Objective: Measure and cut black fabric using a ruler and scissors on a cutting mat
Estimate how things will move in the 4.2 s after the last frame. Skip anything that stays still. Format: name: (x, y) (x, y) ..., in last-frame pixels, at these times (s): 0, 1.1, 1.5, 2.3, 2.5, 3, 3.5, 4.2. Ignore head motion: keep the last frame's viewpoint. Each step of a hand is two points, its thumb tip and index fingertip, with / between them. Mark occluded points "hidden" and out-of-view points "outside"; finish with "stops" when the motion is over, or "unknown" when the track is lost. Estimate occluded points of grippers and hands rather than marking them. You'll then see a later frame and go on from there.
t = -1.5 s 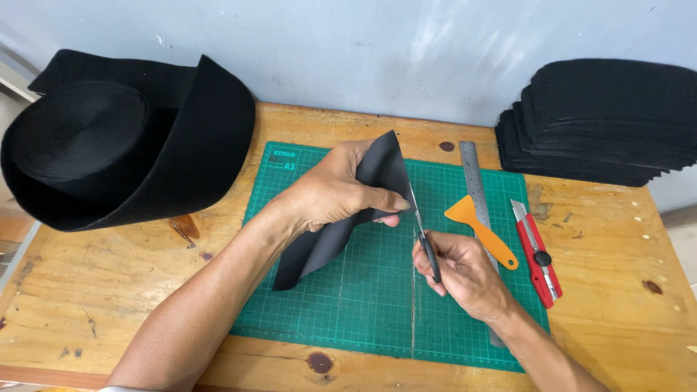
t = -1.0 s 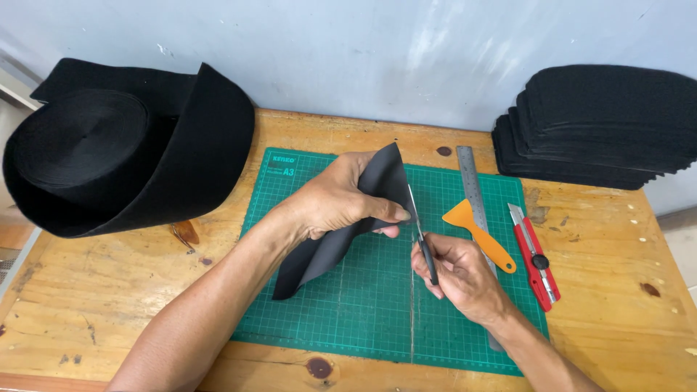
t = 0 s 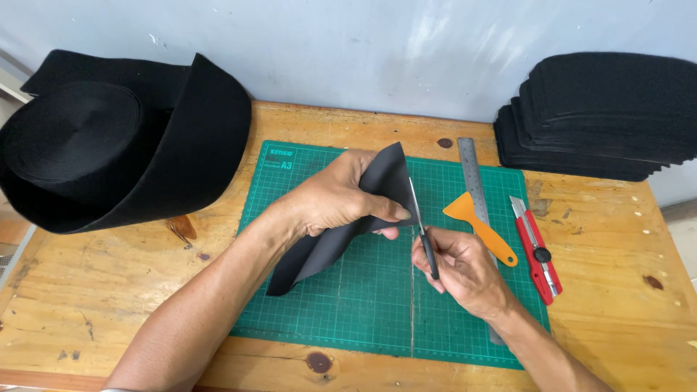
black rectangular fabric piece: (344, 229) (345, 226) (352, 239) (342, 215) (342, 216) (345, 222) (348, 227) (348, 234)
black-handled scissors: (424, 234) (442, 220) (447, 214) (422, 241) (425, 240) (422, 238) (422, 239) (450, 216)
left hand: (409, 218)/(412, 195) (411, 212)/(397, 194) (412, 224)/(407, 201) (395, 187)/(377, 175) (397, 189)/(382, 176) (401, 195)/(382, 183) (402, 203)/(396, 184) (405, 199)/(403, 201)
right hand: (411, 248)/(420, 271) (428, 246)/(427, 254) (423, 233)/(432, 226) (419, 255)/(429, 272) (419, 255)/(411, 265) (420, 253)/(422, 276) (411, 255)/(418, 274) (436, 232)/(430, 244)

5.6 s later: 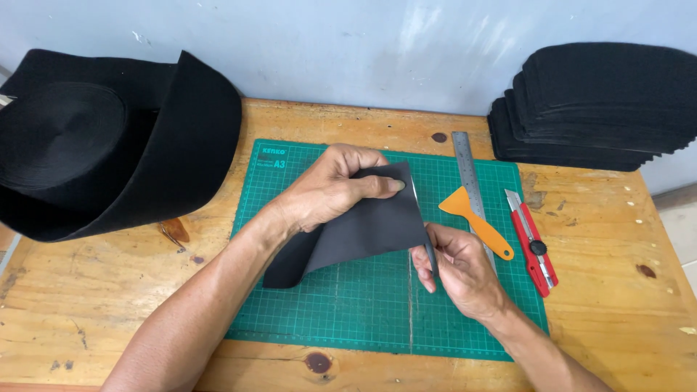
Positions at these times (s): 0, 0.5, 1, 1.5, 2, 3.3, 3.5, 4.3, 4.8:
black rectangular fabric piece: (348, 231) (350, 232) (356, 235) (357, 238) (356, 238) (354, 243) (344, 248) (369, 189) (391, 142)
black-handled scissors: (426, 234) (425, 231) (426, 233) (425, 233) (423, 230) (432, 227) (459, 212) (454, 199) (437, 204)
left hand: (400, 185)/(391, 196) (402, 183)/(388, 198) (402, 187)/(401, 199) (400, 186)/(403, 201) (406, 185)/(398, 207) (406, 200)/(409, 205) (409, 227)/(413, 217) (401, 200)/(345, 126) (404, 181)/(390, 129)
right hand: (420, 244)/(423, 267) (427, 245)/(425, 268) (413, 252)/(419, 267) (416, 251)/(420, 268) (417, 243)/(426, 270) (421, 243)/(427, 264) (435, 229)/(430, 223) (430, 218)/(447, 203) (423, 223)/(423, 219)

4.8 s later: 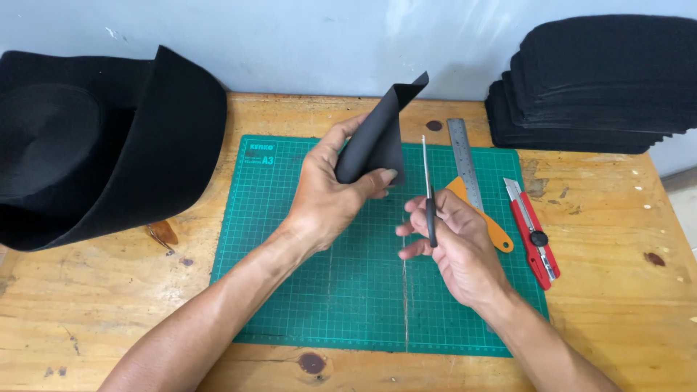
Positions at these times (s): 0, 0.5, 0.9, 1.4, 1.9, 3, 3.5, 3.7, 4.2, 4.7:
black rectangular fabric piece: (378, 133) (359, 120) (361, 126) (363, 128) (367, 129) (283, 78) (302, 98) (312, 120) (324, 183) (356, 230)
black-handled scissors: (429, 196) (416, 216) (414, 217) (412, 216) (414, 217) (495, 174) (510, 167) (505, 168) (469, 183) (497, 173)
left hand: (393, 174)/(376, 119) (386, 161)/(358, 108) (388, 165)/(361, 120) (389, 165)/(362, 124) (394, 169)/(368, 129) (279, 67)/(238, 19) (300, 83)/(260, 31) (326, 107)/(282, 45) (335, 206)/(322, 171) (356, 233)/(387, 229)
right hand: (415, 217)/(416, 212) (410, 236)/(417, 251) (406, 233)/(408, 248) (408, 224)/(406, 248) (406, 228)/(408, 247) (479, 192)/(467, 202) (503, 187)/(477, 196) (491, 191)/(471, 194) (454, 203)/(453, 203) (476, 185)/(473, 188)

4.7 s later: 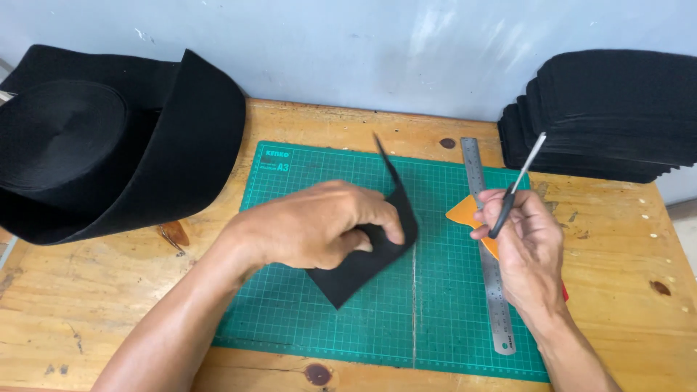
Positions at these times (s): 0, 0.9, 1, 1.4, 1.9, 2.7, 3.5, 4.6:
black rectangular fabric piece: (372, 242) (317, 205) (325, 206) (360, 219) (358, 229) (369, 243) (361, 265) (370, 250)
black-handled scissors: (512, 193) (439, 197) (423, 184) (434, 179) (425, 217) (468, 194) (564, 217) (589, 237)
steel ruler: (486, 238) (486, 238) (486, 238) (486, 238) (486, 238) (486, 238) (486, 238) (524, 240)
orange plastic scraper: (480, 228) (480, 228) (480, 228) (480, 228) (480, 228) (480, 228) (480, 228) (525, 219)
left hand: (374, 245)/(404, 242) (321, 238)/(322, 219) (327, 241)/(327, 221) (354, 279)/(354, 206) (426, 219)/(415, 185) (361, 170)/(349, 136) (410, 247)/(375, 168) (391, 273)/(394, 221)
right hand: (490, 203)/(486, 206) (440, 213)/(416, 228) (428, 192)/(406, 218) (431, 212)/(466, 178) (412, 246)/(455, 207) (444, 208)/(450, 204) (552, 233)/(585, 241) (505, 219)/(521, 203)

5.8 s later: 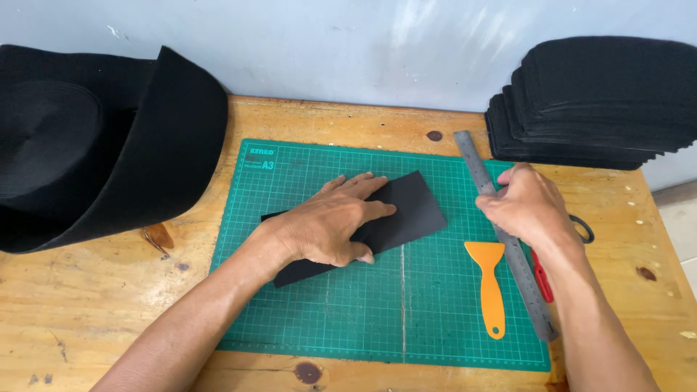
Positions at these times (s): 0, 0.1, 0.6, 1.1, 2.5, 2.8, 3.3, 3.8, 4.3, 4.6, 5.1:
black rectangular fabric piece: (359, 226) (359, 226) (363, 223) (376, 228) stops
steel ruler: (503, 231) (506, 231) (560, 222) (487, 184) (353, 239) (358, 243) (358, 245) stops
left hand: (368, 262)/(395, 208) (367, 262)/(394, 208) (378, 256)/(404, 209) (409, 236)/(422, 222) (288, 246)/(293, 250) (296, 250)/(305, 250) (297, 250)/(306, 251) (298, 251)/(306, 248) (298, 251)/(305, 248) (299, 251)/(306, 247) (286, 251)/(304, 248)
right hand: (480, 199)/(499, 184) (483, 194)/(494, 181) (565, 181)/(563, 207) (498, 176)/(495, 179) (454, 225)/(441, 219) (464, 225)/(450, 226) (484, 234)/(474, 218) (461, 235)/(455, 234) stops

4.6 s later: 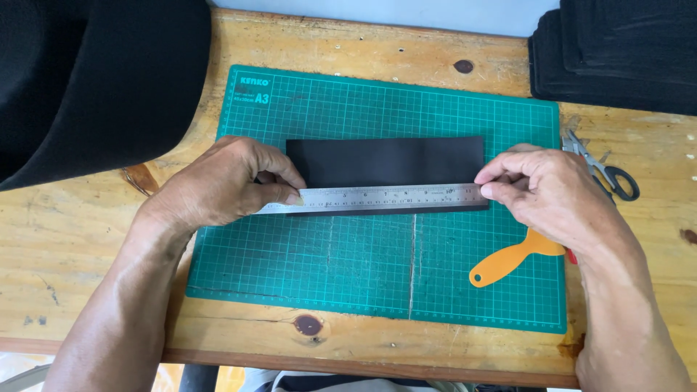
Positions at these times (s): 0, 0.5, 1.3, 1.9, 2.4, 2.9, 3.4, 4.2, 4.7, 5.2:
black rectangular fabric piece: (387, 175) (387, 175) (387, 175) (387, 175) (387, 175) (387, 175) (387, 175) (380, 166) (389, 192) (373, 181)
steel ruler: (365, 198) (364, 199) (365, 200) (365, 146) (360, 142) (361, 141) (361, 140) (332, 92) (337, 98) (337, 98)
left hand: (297, 198)/(305, 195) (283, 198)/(304, 196) (281, 194)/(298, 194) (291, 137)/(287, 131) (286, 135)/(286, 128) (285, 131)/(286, 124) (286, 132)/(288, 125) (256, 105)/(279, 104) (386, 163)/(390, 116) (433, 139)/(432, 125)
right hand: (485, 190)/(477, 189) (482, 190)/(478, 191) (483, 191)/(481, 183) (490, 141)/(486, 134) (482, 153)/(477, 119) (483, 153)/(474, 124) (483, 153)/(475, 125) (484, 161)/(476, 146) (459, 175)/(449, 177) (603, 196)/(618, 192)

